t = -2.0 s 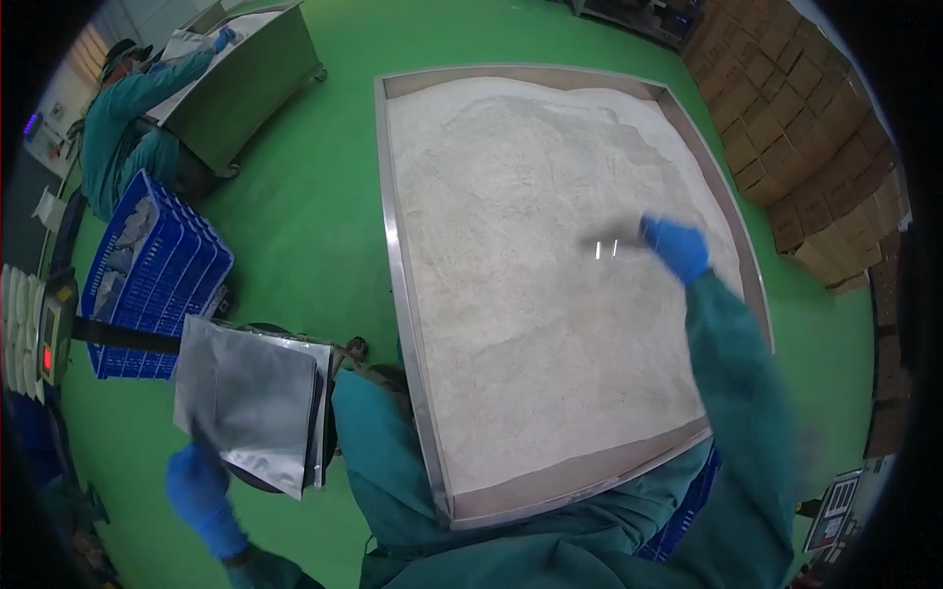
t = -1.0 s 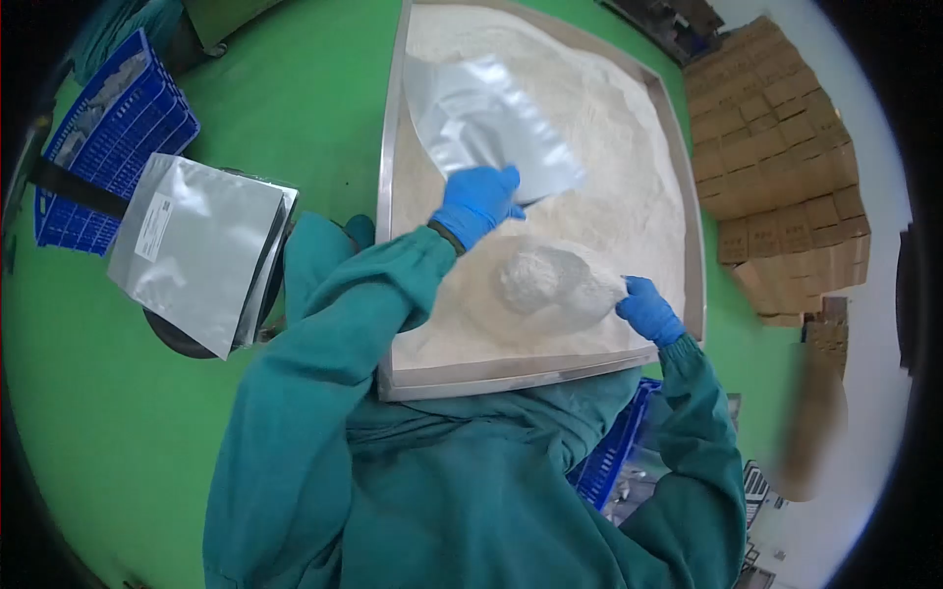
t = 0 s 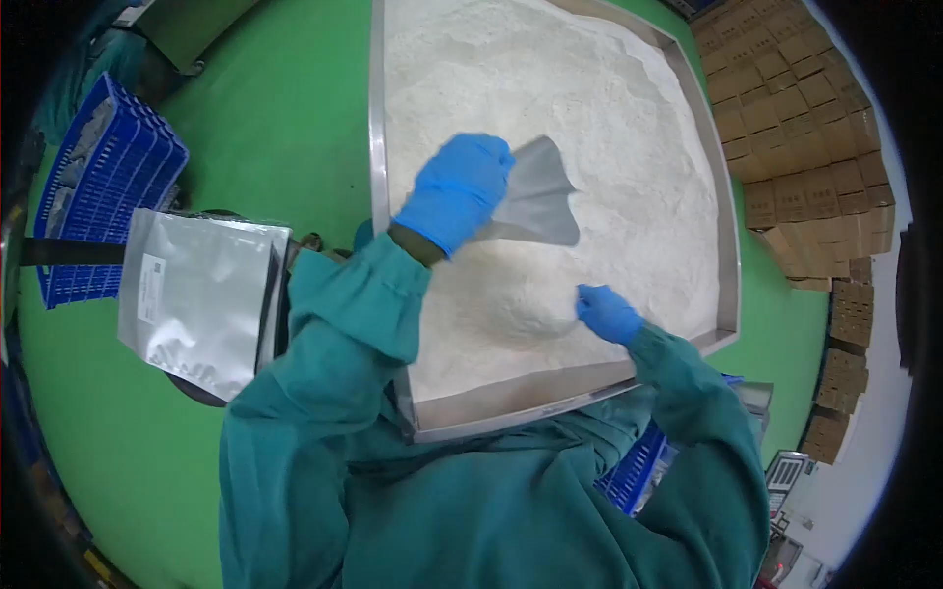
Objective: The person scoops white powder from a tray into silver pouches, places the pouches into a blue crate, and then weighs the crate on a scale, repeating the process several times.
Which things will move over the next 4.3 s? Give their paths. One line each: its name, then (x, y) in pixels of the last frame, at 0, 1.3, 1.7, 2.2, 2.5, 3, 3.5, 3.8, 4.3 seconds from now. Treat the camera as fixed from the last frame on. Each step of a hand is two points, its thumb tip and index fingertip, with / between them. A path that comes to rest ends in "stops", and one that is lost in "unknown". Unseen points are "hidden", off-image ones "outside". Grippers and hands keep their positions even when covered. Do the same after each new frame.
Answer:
metal scoop: (533, 306) (643, 249) (680, 224) (548, 265) stops
silver foil pouch: (528, 199) (522, 197) (520, 214) (692, 255) (654, 457) (728, 489) (779, 573) (726, 518) (699, 493)
left hand: (506, 157)/(499, 164) (507, 172)/(502, 174) (504, 165)/(498, 169) (646, 207)/(556, 231) (562, 472)/(524, 473) (842, 407)/(818, 402) (778, 347)/(733, 351) (721, 287)/(679, 294) (677, 301)/(644, 307)
right hand: (581, 301)/(583, 301) (693, 262)/(694, 270) (727, 234)/(737, 240) (750, 208)/(738, 236) (693, 411)/(682, 416) (748, 460)/(755, 429) (816, 549)/(814, 552) (761, 506)/(762, 506) (707, 488)/(698, 495)

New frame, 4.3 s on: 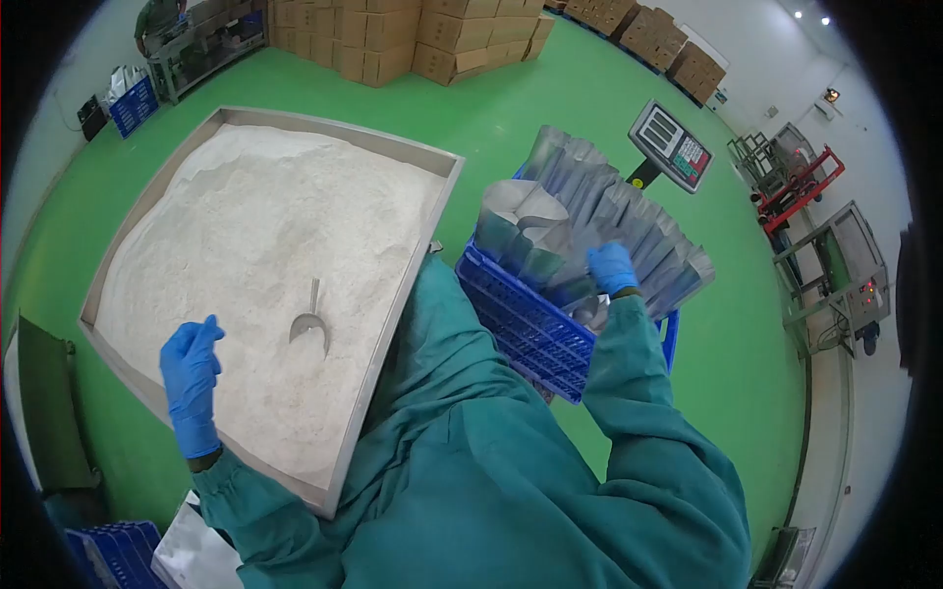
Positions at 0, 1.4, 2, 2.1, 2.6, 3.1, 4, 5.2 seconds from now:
silver foil pouch: (192, 551) hidden hidden hidden hidden hidden (199, 572) hidden
left hand: (209, 319)/(215, 340) (483, 213)/(491, 223) (377, 181)/(385, 197) (371, 181)/(377, 189) (227, 375)/(184, 351) unknown
right hand: (591, 247)/(600, 258) (563, 282)/(564, 262) (668, 241)/(647, 231) (662, 234)/(644, 224) (441, 224)/(357, 239) unknown

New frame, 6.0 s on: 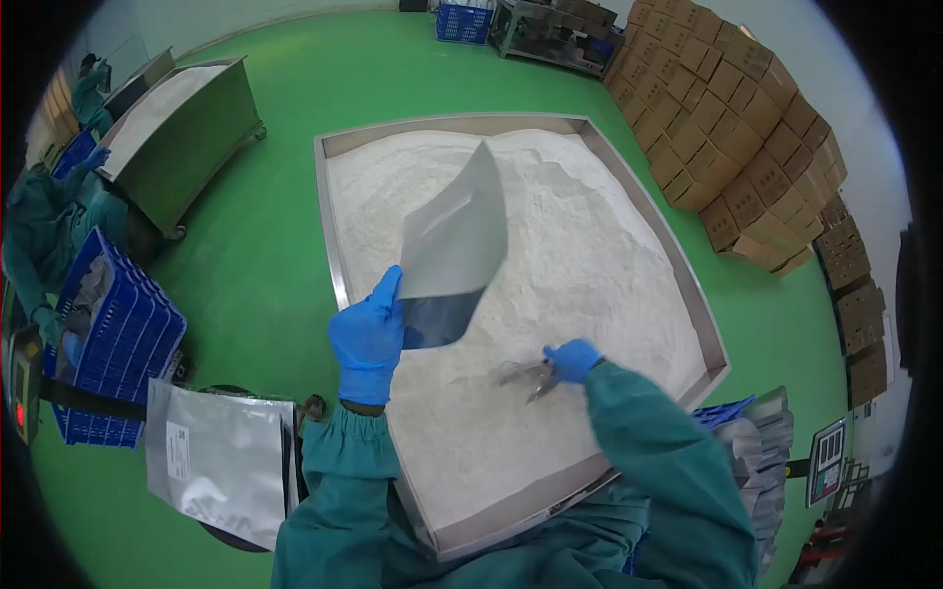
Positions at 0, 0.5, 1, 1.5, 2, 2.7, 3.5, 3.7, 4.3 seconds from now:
metal scoop: (530, 378) (532, 219) (489, 182) (477, 363) (527, 386) (601, 311) (580, 312) (531, 310) (521, 406)
silver foil pouch: (451, 250) (432, 226) (409, 225) (414, 248) (451, 293) (522, 365) (482, 327) (490, 370) (485, 328)
left hand: (395, 300)/(395, 269) (373, 288)/(368, 262) (363, 279)/(354, 254) (364, 287)/(355, 263) (400, 303)/(395, 280) (494, 336)/(493, 335) (471, 316)/(464, 324) (477, 313)/(471, 321) (459, 304)/(450, 303)
right hand: (552, 364)/(556, 349) (537, 257)/(532, 240) (510, 192)/(506, 176) (525, 346)/(508, 328) (543, 404)/(547, 401) (635, 329)/(642, 319) (624, 312)/(624, 314) (562, 307)/(574, 301) (559, 400)/(562, 397)

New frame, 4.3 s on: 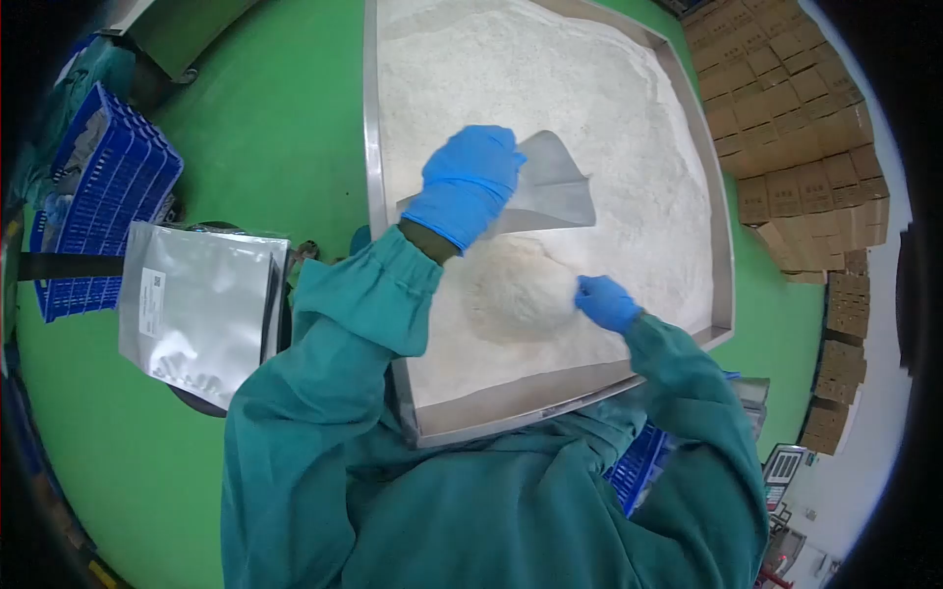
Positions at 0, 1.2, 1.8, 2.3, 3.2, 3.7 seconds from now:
metal scoop: (530, 292) (553, 251) stops
silver foil pouch: (538, 188) (669, 283) (720, 481) hidden (676, 511) (665, 501)
left hand: (517, 153)/(504, 151) (594, 280)/(553, 273) (771, 462)/(742, 457) (851, 416)/(803, 409) (715, 326)/(693, 316) (701, 340)/(681, 334)
right hand: (578, 295)/(581, 294) (744, 274)/(730, 305) (770, 469)/(777, 433) unknown

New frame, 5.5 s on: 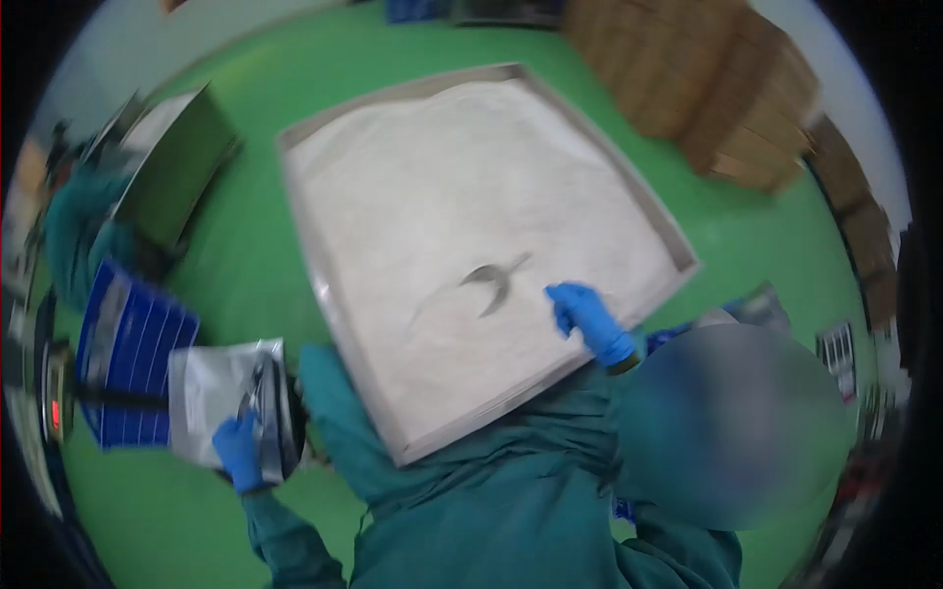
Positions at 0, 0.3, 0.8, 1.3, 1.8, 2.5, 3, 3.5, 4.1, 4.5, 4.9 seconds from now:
metal scoop: (491, 283) (487, 284) (449, 266) (525, 297) (540, 215) (524, 248) (538, 260) (541, 302) (509, 257) (482, 315) (482, 315)
silver foil pouch: (224, 401) (217, 350) (227, 226) (373, 206) (416, 275) (402, 254) (416, 250) (408, 245) (398, 249) (404, 254) (532, 412)
left hand: (246, 411)/(244, 431) (243, 429)/(241, 432) (159, 379)/(157, 351) (407, 249)/(397, 232) (396, 246)/(396, 250) (382, 237)/(382, 244) (387, 232)/(387, 239) (380, 229)/(378, 237) (376, 234)/(373, 241) (352, 250)/(337, 261) (466, 405)/(441, 416)
right hand: (550, 288)/(560, 311) (496, 272)/(500, 256) (469, 274)/(470, 270) (536, 281)/(538, 283) (524, 212)/(539, 208) (513, 223)/(519, 226) (535, 246)/(542, 246) (532, 254)/(530, 248) (467, 221)/(495, 211) (473, 205)/(489, 227) (583, 332)/(603, 343)

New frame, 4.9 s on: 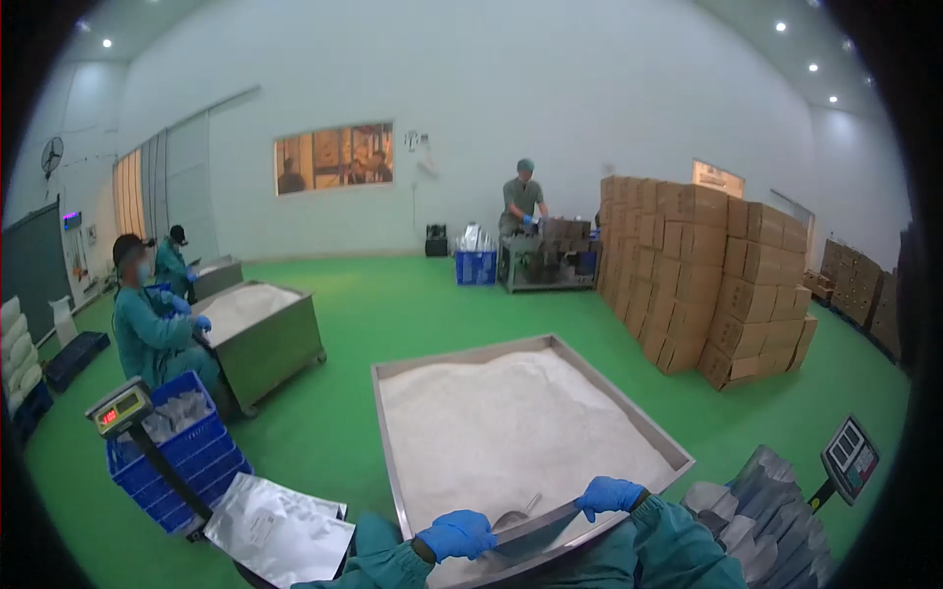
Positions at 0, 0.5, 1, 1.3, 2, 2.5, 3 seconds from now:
silver foil pouch: (530, 537) (506, 471) (836, 503) (790, 574) outside outside outside
left hand: (488, 532)/(471, 540) (511, 394)/(486, 397) (533, 434)/(520, 448) (523, 439)/(511, 451) (606, 479)/(596, 486) (673, 500)/(669, 504) (671, 495)/(677, 501)
right hand: (574, 505)/(591, 514) (552, 469)/(569, 465) (850, 444)/(867, 438) (820, 540)/(825, 544) outside outside outside

